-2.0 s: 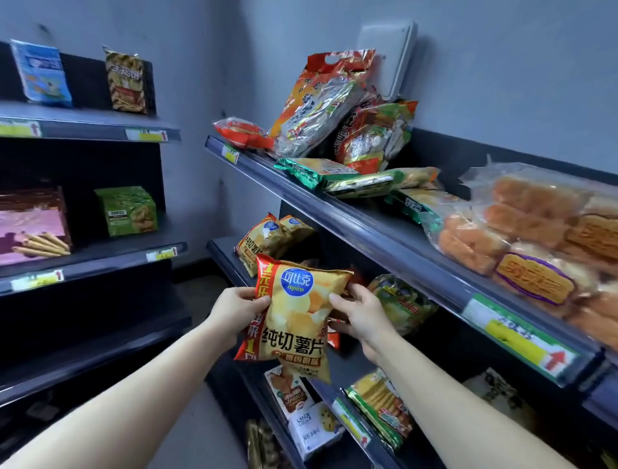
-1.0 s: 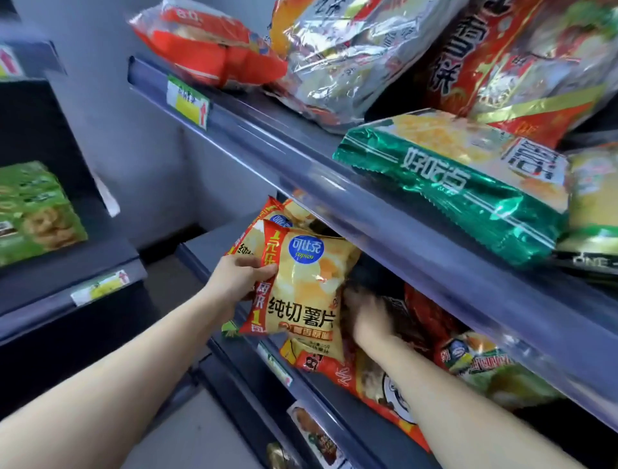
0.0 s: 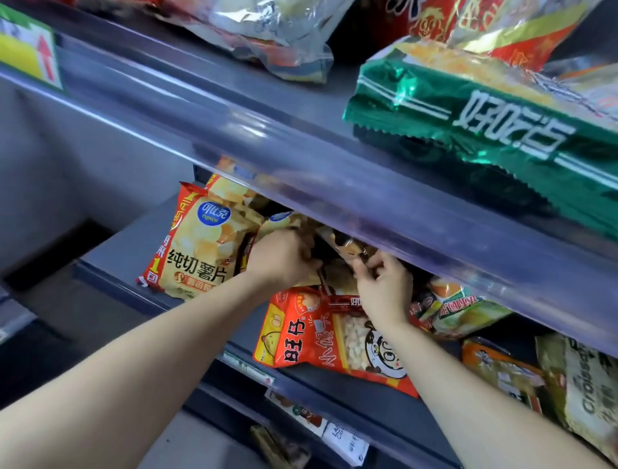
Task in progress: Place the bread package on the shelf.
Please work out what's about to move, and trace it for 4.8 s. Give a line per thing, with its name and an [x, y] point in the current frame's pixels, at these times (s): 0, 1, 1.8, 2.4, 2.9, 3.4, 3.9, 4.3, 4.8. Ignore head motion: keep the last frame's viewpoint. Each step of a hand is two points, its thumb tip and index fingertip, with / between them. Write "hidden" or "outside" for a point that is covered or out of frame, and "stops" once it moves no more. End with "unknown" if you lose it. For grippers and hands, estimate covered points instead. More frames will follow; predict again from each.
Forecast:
small clear-wrapped bread package: [346, 253] [446, 352] outside hidden outside outside outside outside outside
left hand: [319, 259]/[307, 249] [395, 327]/[399, 326] outside outside outside outside outside outside outside
right hand: [359, 267]/[363, 276] [469, 337]/[469, 326] outside unknown

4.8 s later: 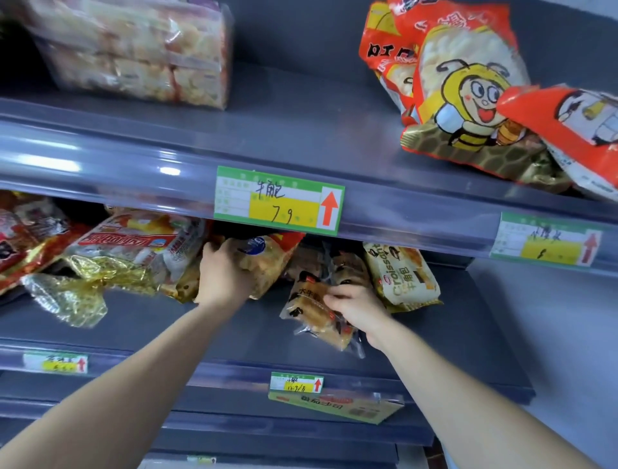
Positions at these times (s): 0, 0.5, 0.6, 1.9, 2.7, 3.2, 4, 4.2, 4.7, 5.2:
yellow Copico chip bag: [249, 263] [238, 304] [211, 308] outside outside outside outside stops
left hand: [238, 271]/[243, 241] [232, 273]/[230, 261] [186, 278]/[196, 266] unknown
right hand: [323, 296]/[323, 287] [212, 313]/[240, 246] [201, 297]/[217, 253] unknown

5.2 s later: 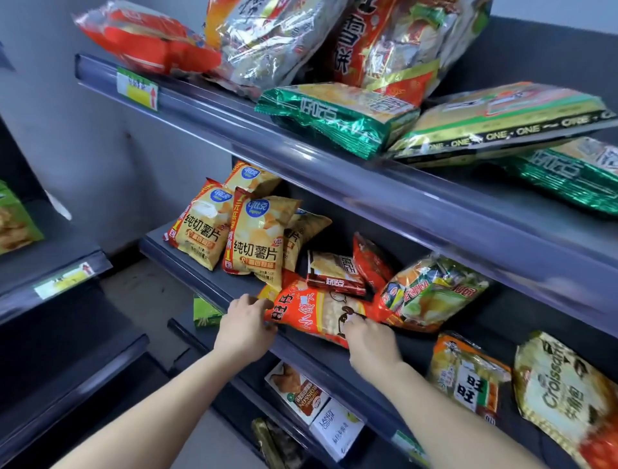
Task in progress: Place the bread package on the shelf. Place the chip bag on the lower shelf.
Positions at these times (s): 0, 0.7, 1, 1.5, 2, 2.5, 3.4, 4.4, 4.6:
red Wangzai snack bag with cow-costume cartoon: [317, 311] [348, 316] [397, 367] outside hidden hidden hidden hidden hidden
left hand: [274, 322]/[272, 303] [348, 318]/[342, 312] [381, 362]/[385, 340] outside unknown
right hand: [355, 339]/[346, 326] [360, 349]/[372, 363] [464, 382]/[487, 364] outside unknown

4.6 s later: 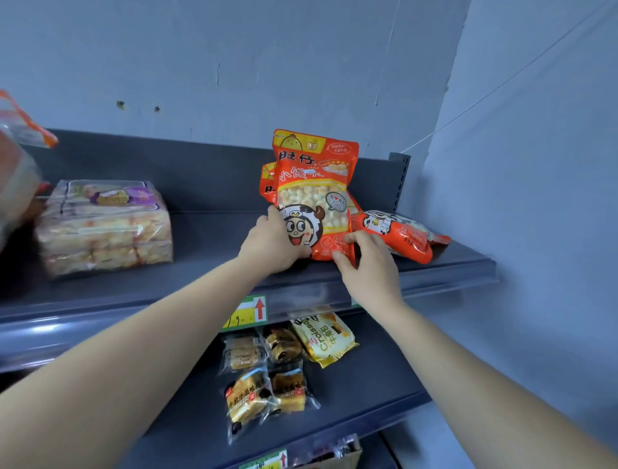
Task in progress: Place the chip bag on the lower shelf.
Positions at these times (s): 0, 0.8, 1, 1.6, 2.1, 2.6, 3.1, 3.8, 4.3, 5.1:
cream-yellow croissant bag: [323, 336] [323, 336] [323, 336] [329, 344] [355, 331] outside [190, 300] [238, 174] [213, 183] [186, 222]
clear pastry pack with purple label: [106, 225] [106, 225] [106, 225] [106, 225] [106, 225] [106, 225] [106, 225] [113, 221] [101, 183] [131, 111]
small clear-wrapped bread package: [247, 396] [247, 396] [242, 391] [220, 401] [224, 400] [228, 398] [232, 396] [232, 396] hidden hidden
left hand: [313, 248]/[276, 215] [302, 423]/[316, 388] [276, 425]/[291, 402] [260, 418]/[272, 395] [264, 424]/[271, 407] outside/[279, 441] [106, 358]/[112, 329] [126, 242]/[124, 208] [76, 165]/[79, 170] [131, 177]/[147, 148]
right hand: [335, 250]/[345, 238] [366, 363]/[368, 360] [355, 381]/[357, 375] [324, 352]/[325, 365] [389, 314]/[385, 314] [294, 401]/[289, 416] [223, 292]/[297, 220] [253, 176]/[295, 154] [225, 183]/[257, 172] [129, 120]/[154, 114]

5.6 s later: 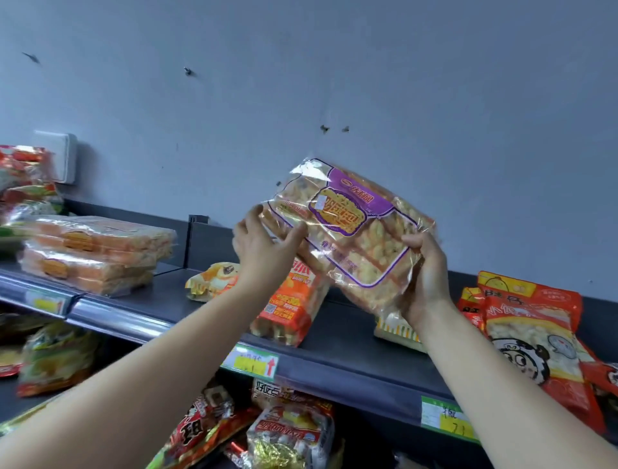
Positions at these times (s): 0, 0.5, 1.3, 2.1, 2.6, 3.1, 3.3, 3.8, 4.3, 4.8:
clear pastry pack with purple label: [348, 232] [204, 240] [110, 205] [131, 221] [112, 217] stops
cream-yellow croissant bag: [212, 280] [212, 280] [212, 280] [217, 283] [207, 268] [140, 208] [144, 233] [239, 240] [411, 278] [447, 330]
left hand: [302, 222]/[262, 202] [100, 218]/[86, 223] [39, 184]/[32, 189] [65, 197]/[56, 184] [82, 210]/[71, 190] [58, 182]/[105, 224] [97, 212]/[105, 229] [166, 255]/[175, 235] [298, 311]/[301, 283] [384, 352]/[391, 336]
right hand: [398, 237]/[377, 224] [221, 206]/[209, 215] [119, 194]/[154, 195] [184, 304]/[209, 272] [211, 251]/[204, 248] [140, 199]/[130, 196] [123, 225]/[109, 226] [215, 262]/[253, 255] [431, 308]/[448, 311] [488, 352]/[509, 343]

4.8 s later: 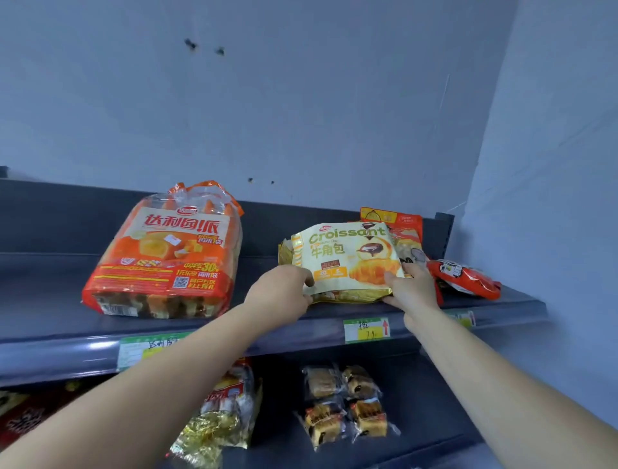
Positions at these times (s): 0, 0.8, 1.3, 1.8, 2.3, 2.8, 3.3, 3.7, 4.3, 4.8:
cream-yellow croissant bag: [346, 261] [325, 260] [331, 261] stops
Daliyuan pie bag with gold gathered top: [220, 414] [220, 414] [220, 414] [209, 404] [211, 399] outside [109, 379] [169, 229] [169, 237] [172, 243]
left hand: [312, 294]/[313, 278] [297, 298]/[293, 292] [215, 426]/[210, 408] outside/[169, 456] [152, 464]/[128, 391] outside outside/[43, 371] [140, 272]/[119, 225] [148, 293]/[128, 251] [144, 292]/[98, 249]
right hand: [386, 271]/[396, 261] [369, 283]/[381, 263] [289, 400]/[283, 401] [236, 445]/[225, 390] [231, 378]/[235, 373] [186, 427]/[189, 411] [160, 392]/[212, 289] [185, 263]/[220, 239] [178, 280]/[218, 255] [189, 294]/[230, 268]

